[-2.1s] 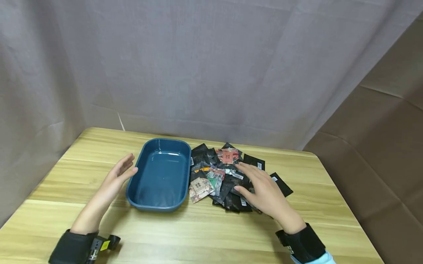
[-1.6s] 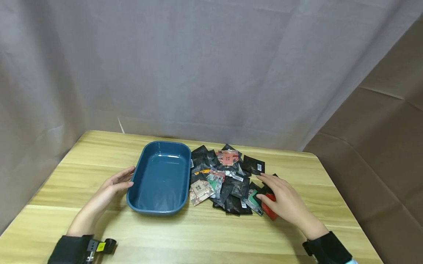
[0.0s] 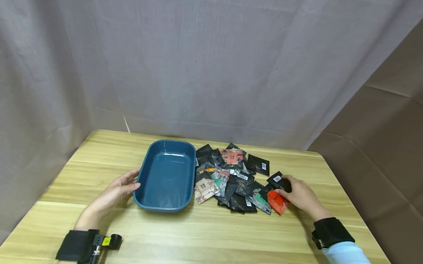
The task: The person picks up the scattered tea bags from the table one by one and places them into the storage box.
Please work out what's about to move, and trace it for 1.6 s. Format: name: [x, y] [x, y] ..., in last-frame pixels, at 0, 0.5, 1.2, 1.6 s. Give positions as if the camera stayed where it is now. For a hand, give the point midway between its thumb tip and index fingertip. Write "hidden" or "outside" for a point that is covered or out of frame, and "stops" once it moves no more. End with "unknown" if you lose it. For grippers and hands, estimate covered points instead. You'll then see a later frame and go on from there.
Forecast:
black tea bag with white barcode label: [280, 182] [281, 181] [259, 168] [213, 155]
right hand: [285, 183] [291, 182] [267, 167] [225, 154]

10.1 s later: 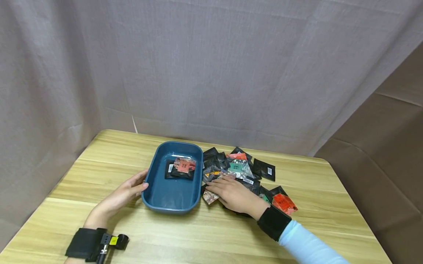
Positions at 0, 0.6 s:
tea bag with beige label: [211, 195] [220, 177]
right hand: [218, 191] [229, 174]

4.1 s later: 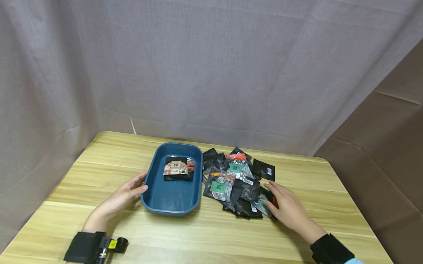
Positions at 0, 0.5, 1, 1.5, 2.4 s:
bright red-orange tea bag: hidden [281, 202] [282, 202] [278, 197] [226, 178]
right hand: [271, 192] [282, 198] [283, 200] [280, 193] [229, 176]

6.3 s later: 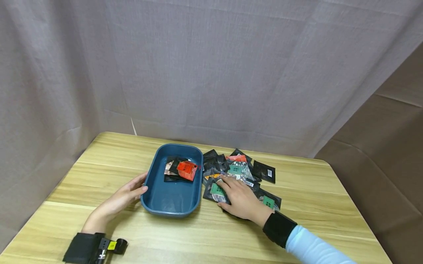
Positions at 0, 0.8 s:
tea bag with green label: [217, 189] [221, 171]
right hand: [224, 191] [228, 172]

